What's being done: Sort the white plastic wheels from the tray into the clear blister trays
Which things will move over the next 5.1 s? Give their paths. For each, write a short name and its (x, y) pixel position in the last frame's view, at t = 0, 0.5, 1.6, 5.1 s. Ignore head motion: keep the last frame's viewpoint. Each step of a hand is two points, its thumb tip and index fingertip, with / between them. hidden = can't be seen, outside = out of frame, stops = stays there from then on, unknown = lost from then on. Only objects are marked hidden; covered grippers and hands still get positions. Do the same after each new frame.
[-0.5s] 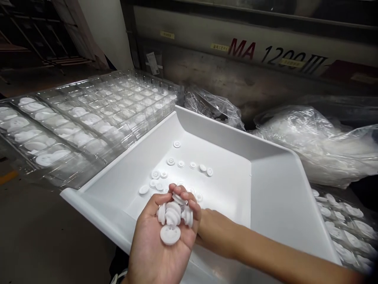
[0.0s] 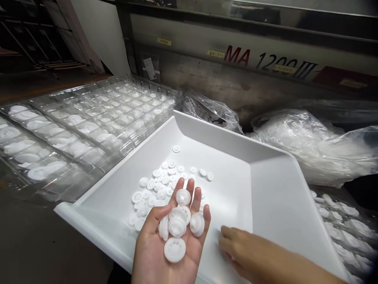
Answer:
handful of white plastic wheels: (179, 224) (189, 232) (199, 235) (195, 228)
left hand: (176, 204)/(178, 184) (183, 205)/(198, 185) (197, 208)/(207, 189) (182, 202)/(193, 190)
right hand: (222, 266)/(219, 255) (252, 239)/(231, 226) (220, 219)/(208, 215) unknown

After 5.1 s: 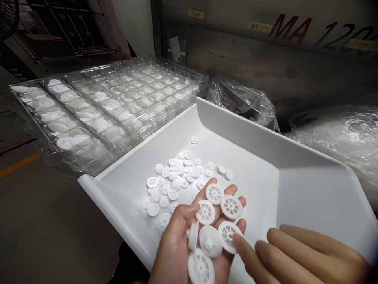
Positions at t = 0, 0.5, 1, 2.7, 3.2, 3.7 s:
handful of white plastic wheels: (213, 230) (211, 227) (217, 229) (213, 234) (214, 234) (221, 235)
left hand: (201, 198)/(212, 187) (199, 197)/(208, 183) (205, 199)/(213, 188) (203, 199)/(221, 182) (208, 198)/(226, 184) (212, 193)/(229, 184)

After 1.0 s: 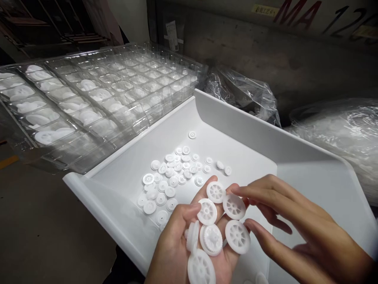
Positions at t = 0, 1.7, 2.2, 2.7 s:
handful of white plastic wheels: (216, 229) (212, 233) (213, 233) (221, 236)
left hand: (203, 197)/(212, 185) (201, 197)/(220, 179) (208, 196)/(226, 181) (212, 191)/(229, 181)

